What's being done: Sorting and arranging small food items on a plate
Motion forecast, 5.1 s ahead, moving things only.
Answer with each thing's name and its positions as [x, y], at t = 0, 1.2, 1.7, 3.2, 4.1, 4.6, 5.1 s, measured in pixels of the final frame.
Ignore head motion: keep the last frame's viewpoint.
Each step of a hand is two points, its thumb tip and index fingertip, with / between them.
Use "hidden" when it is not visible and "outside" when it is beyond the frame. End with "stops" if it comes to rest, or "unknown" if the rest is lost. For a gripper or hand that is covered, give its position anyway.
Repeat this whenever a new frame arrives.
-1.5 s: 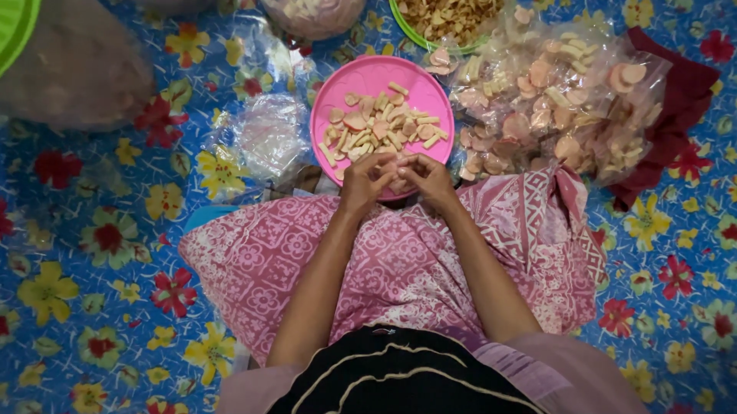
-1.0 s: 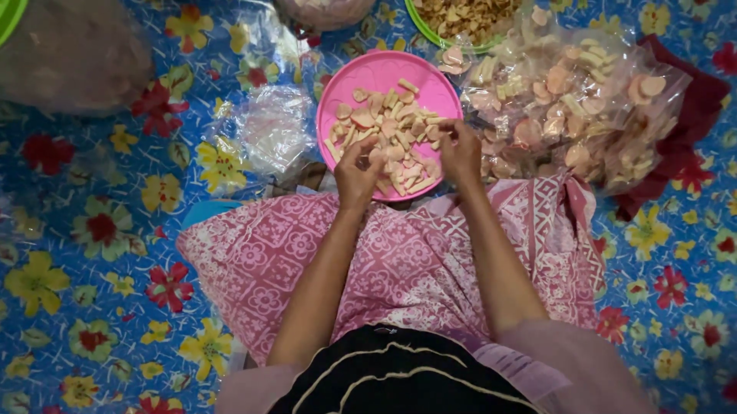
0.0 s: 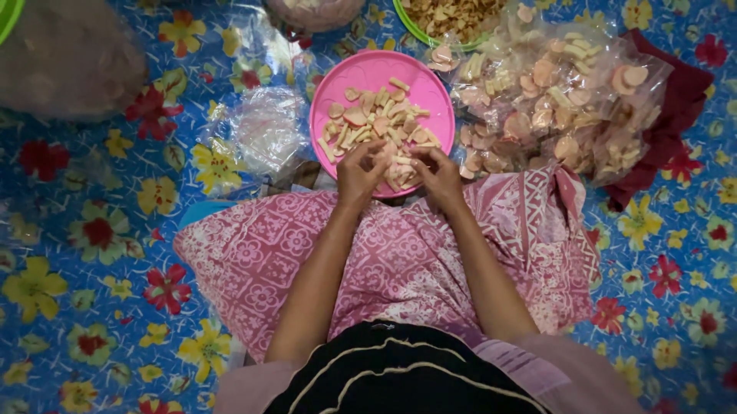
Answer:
left hand: [391, 162]/[385, 140] [399, 171]/[394, 148] [393, 170]/[390, 146] [391, 166]/[387, 160] [393, 169]/[383, 138] [396, 170]/[381, 135] [392, 167]/[375, 134]
right hand: [411, 162]/[411, 151] [412, 159]/[414, 147] [412, 156]/[414, 146] [397, 178]/[401, 155] [405, 165]/[413, 139] [403, 171]/[409, 144] [399, 170]/[401, 161]

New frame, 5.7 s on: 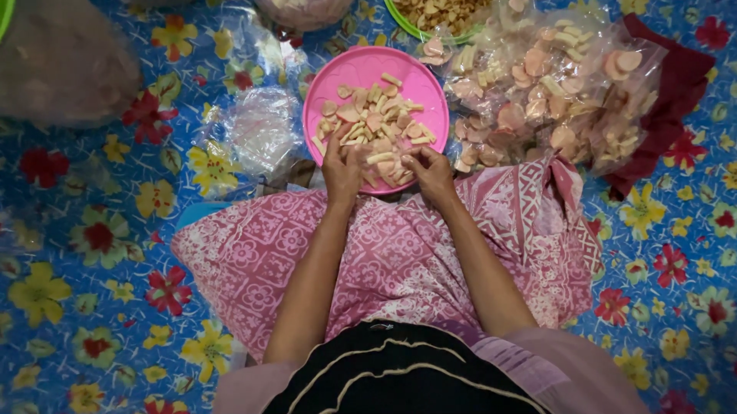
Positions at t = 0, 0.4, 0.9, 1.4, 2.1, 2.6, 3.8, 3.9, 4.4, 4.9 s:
small clear plastic snack bag: [387, 164] [411, 110] hidden hidden hidden hidden hidden hidden hidden hidden
small clear plastic snack bag: hidden hidden hidden hidden hidden [333, 141] [390, 178] [390, 177] [385, 165] [381, 162]
left hand: [352, 147]/[346, 124] [339, 140]/[320, 121] [354, 146]/[349, 129] [312, 147]/[312, 132] [289, 152]/[285, 142] [318, 133]/[314, 126] [382, 168]/[383, 156] [378, 167]/[380, 155] [369, 156]/[354, 132] [359, 147]/[351, 131]
right hand: [402, 157]/[404, 152] [423, 118]/[424, 107] [443, 120]/[450, 104] [425, 149]/[426, 138] [419, 150]/[419, 141] [405, 153]/[406, 141] [403, 183]/[391, 163] [405, 184]/[392, 165] [399, 163]/[401, 157] [401, 164]/[402, 153]

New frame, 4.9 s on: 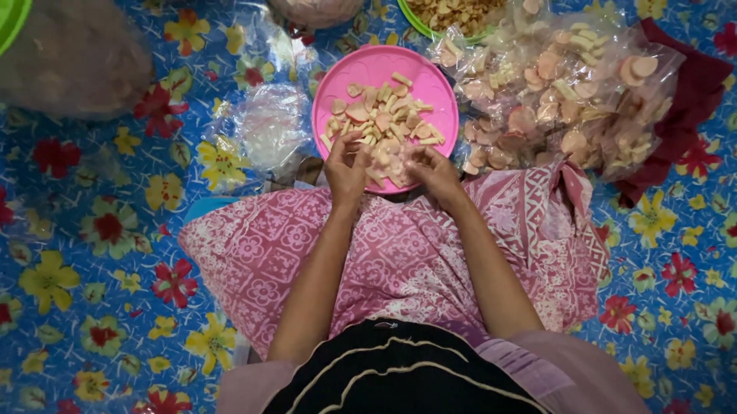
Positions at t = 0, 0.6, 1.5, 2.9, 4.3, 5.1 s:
small clear plastic snack bag: [388, 162] [397, 172] [399, 173] [402, 171] [384, 152] [399, 167]
left hand: [366, 147]/[358, 131] [398, 165]/[396, 157] [393, 166]/[387, 167] [401, 169]/[396, 153] [371, 145]/[361, 133] [388, 164]/[387, 148]
right hand: [408, 165]/[410, 154] [402, 171]/[401, 167] [406, 169]/[402, 166] [415, 177]/[405, 164] [395, 156]/[397, 142] [412, 155]/[413, 146]

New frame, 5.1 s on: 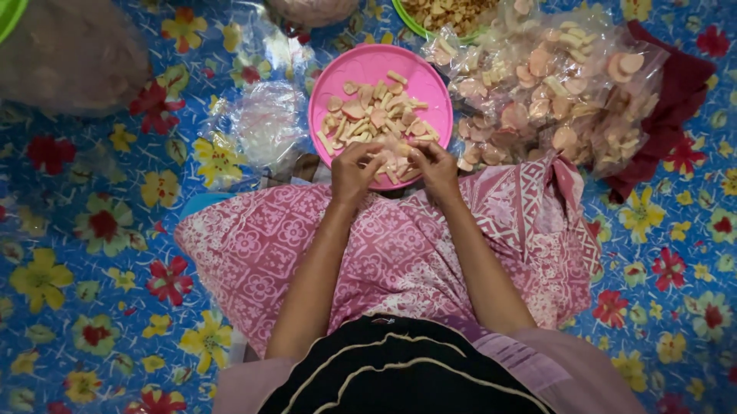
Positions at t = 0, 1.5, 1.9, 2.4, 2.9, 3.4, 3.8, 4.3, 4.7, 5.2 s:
small clear plastic snack bag: [395, 161] [397, 156] [397, 161] [398, 163] [397, 160] [385, 148] [386, 149] [397, 159] stops
left hand: [385, 159]/[383, 143] [393, 159]/[389, 139] [398, 165]/[397, 142] [391, 161]/[391, 149] [384, 159]/[384, 149] [372, 148]/[369, 136] [377, 149]/[373, 136] [387, 155]/[383, 140] [394, 162]/[391, 144] [394, 160]/[387, 131]
right hand: [409, 149]/[409, 140] [401, 149]/[403, 140] [404, 149]/[408, 142] [410, 151]/[410, 148] [417, 148]/[419, 141] [426, 130]/[426, 115] [416, 133]/[422, 129] [409, 146]/[413, 141] [406, 151]/[408, 144] [400, 156]/[408, 139]

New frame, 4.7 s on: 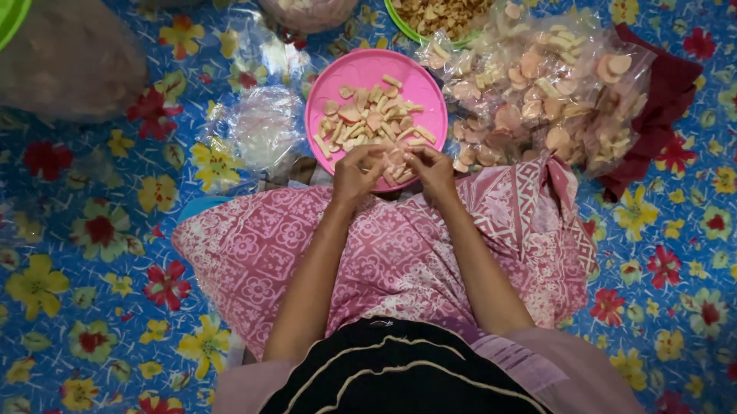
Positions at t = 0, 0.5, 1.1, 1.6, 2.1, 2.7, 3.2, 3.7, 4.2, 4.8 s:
small clear plastic snack bag: [396, 164] [392, 163] [392, 165] [390, 168] [387, 168] [387, 166] [420, 76] hidden hidden hidden
left hand: [391, 165]/[389, 148] [391, 164]/[384, 136] [393, 160]/[388, 148] [389, 160]/[387, 153] [386, 158]/[383, 148] [377, 153]/[378, 155] [356, 133]/[352, 120] [366, 138]/[363, 127] [263, 147]/[253, 136] [281, 122]/[273, 101]
right hand: [403, 155]/[405, 149] [397, 160]/[405, 143] [403, 169]/[398, 145] [400, 172]/[393, 153] [393, 162]/[393, 155] [394, 163]/[394, 160] [424, 98]/[433, 89] [424, 137]/[429, 127] [417, 150]/[418, 143] [414, 152]/[414, 144]

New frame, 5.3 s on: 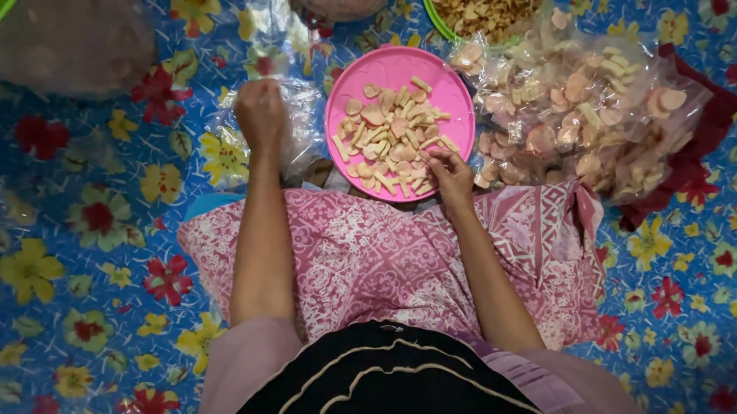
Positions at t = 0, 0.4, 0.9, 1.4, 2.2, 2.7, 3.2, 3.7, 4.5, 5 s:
small clear plastic snack bag: [267, 69] [299, 98] [411, 175] [409, 173] [405, 178] [408, 182] [405, 183] [411, 185] [420, 173] [414, 178]
left hand: [274, 85]/[276, 89] [296, 100]/[294, 90] [399, 181]/[411, 162] [392, 165]/[397, 150] [403, 173]/[402, 170] [406, 181]/[410, 170] [407, 183]/[405, 180] [406, 177]/[399, 175] [420, 181]/[420, 159] [413, 177]/[412, 160]
right hand: [432, 159]/[434, 151] [427, 159]/[429, 151] [427, 169]/[424, 169] [419, 174]/[420, 165] [403, 180]/[406, 176] [408, 176]/[410, 173] [404, 183]/[407, 181] [417, 180]/[410, 180] [423, 174]/[414, 169] [418, 179]/[413, 167]

